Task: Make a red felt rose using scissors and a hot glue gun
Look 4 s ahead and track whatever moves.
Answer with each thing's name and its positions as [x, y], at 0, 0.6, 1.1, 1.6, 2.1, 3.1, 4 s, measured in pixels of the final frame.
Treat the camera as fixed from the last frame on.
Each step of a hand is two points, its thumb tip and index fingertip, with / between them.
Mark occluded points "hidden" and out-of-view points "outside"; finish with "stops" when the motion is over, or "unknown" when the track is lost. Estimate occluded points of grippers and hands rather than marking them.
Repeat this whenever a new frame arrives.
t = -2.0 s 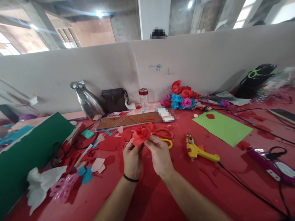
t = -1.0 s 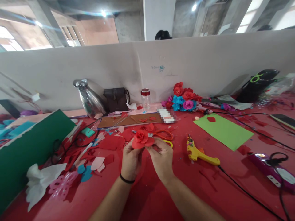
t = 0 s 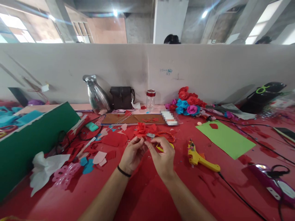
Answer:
red felt rose: [141, 131] [144, 138] [147, 139] [149, 140] [148, 138] [144, 140] [146, 143]
left hand: [147, 140]/[142, 140] [148, 145]/[145, 141] [143, 142]/[142, 138] [147, 145]/[146, 145] [148, 146]/[148, 139] [145, 145]/[146, 140] [145, 147]/[146, 143]
right hand: [148, 142]/[150, 144] [147, 142]/[146, 140] [147, 144]/[146, 140] [151, 145]/[149, 140] [151, 143]/[150, 141] [153, 139]/[153, 141] [154, 137]/[154, 141]

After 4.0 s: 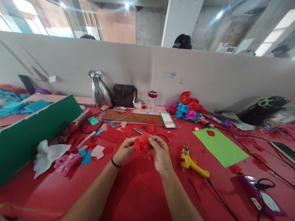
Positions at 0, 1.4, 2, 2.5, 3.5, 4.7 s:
red felt rose: [142, 143] [136, 138] [138, 135] [137, 133] [145, 133] [146, 133]
yellow hot glue gun: [191, 163] [191, 163] [191, 163] [191, 163] [160, 152] [160, 152]
left hand: [140, 146]/[142, 143] [140, 143]/[138, 139] [140, 144]/[139, 142] [140, 138]/[138, 140] [141, 142]/[140, 142] [143, 143]/[140, 143]
right hand: [149, 139]/[149, 142] [153, 137]/[150, 138] [147, 140]/[145, 142] [149, 140]/[147, 141] [162, 162]/[162, 160] [167, 158]/[166, 160]

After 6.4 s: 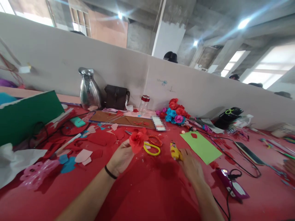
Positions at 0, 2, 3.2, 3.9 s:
red felt rose: [137, 140] [143, 149] [144, 134] [142, 143]
yellow hot glue gun: [176, 152] [183, 155] stops
left hand: [140, 145]/[136, 144] [145, 148]/[147, 146] [144, 145]/[141, 143] [145, 148]/[144, 150]
right hand: [180, 159]/[178, 153] [163, 135]/[150, 144] [145, 143]/[144, 143] [143, 148]/[143, 146]

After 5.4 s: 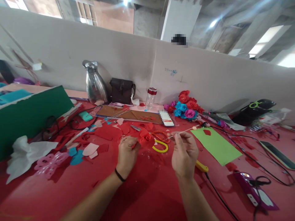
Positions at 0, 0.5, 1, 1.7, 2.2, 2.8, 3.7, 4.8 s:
red felt rose: [146, 138] [148, 141] [147, 140] [149, 143] [150, 140] [152, 142] stops
thin wooden stick: [179, 134] [179, 142] [163, 143] [161, 141] [162, 140] [161, 141] [164, 142] [163, 142]
left hand: [137, 144]/[135, 153] [141, 143]/[141, 152] [140, 143]/[140, 154] [146, 145]/[143, 157] [148, 145]/[149, 150] [153, 148]/[153, 149] [148, 148]/[152, 147] [149, 148]/[152, 148]
right hand: [178, 135]/[178, 135] [171, 142]/[172, 142] [160, 143]/[157, 143] [161, 141]/[158, 143] [162, 140]/[159, 140] [161, 141]/[158, 145] stops

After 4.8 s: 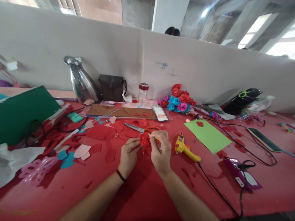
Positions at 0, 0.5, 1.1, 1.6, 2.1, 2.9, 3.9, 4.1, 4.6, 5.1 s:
red felt rose: [145, 141] [145, 141] [139, 136] [130, 132] [130, 136] [132, 138] [134, 139] [134, 138] [134, 137] [140, 134]
thin wooden stick: [155, 138] [155, 138] [155, 133] [142, 140] [137, 142] [135, 145] [137, 146] [140, 144] [150, 138] [155, 135]
left hand: [142, 145]/[145, 145] [142, 145]/[146, 146] [136, 140]/[138, 142] [130, 131]/[128, 129] [126, 130]/[129, 129] [129, 133]/[129, 134] [131, 134]/[132, 133] [132, 135]/[134, 134] [134, 139]/[132, 133] [136, 138]/[134, 134]
right hand: [153, 137]/[150, 141] [152, 137]/[149, 141] [157, 131]/[153, 128] [142, 142]/[140, 146] [137, 144]/[136, 150] [135, 147]/[135, 153] [135, 146]/[134, 149] [137, 145]/[139, 151] [154, 131]/[143, 139] [163, 125]/[153, 133]

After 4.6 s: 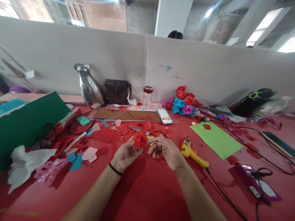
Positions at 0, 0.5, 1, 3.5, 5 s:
red felt rose: [140, 140] [146, 137] [149, 142] [133, 131] [139, 140]
thin wooden stick: [156, 142] [161, 139] [163, 136] hidden hidden
left hand: [139, 142]/[138, 136] [141, 141]/[139, 138] [144, 148]/[148, 141] [135, 138]/[140, 140] [143, 141]/[141, 148]
right hand: [159, 135]/[148, 143] [168, 129]/[158, 137] [170, 130]/[161, 136] [159, 137]/[156, 142] [149, 144]/[149, 151]

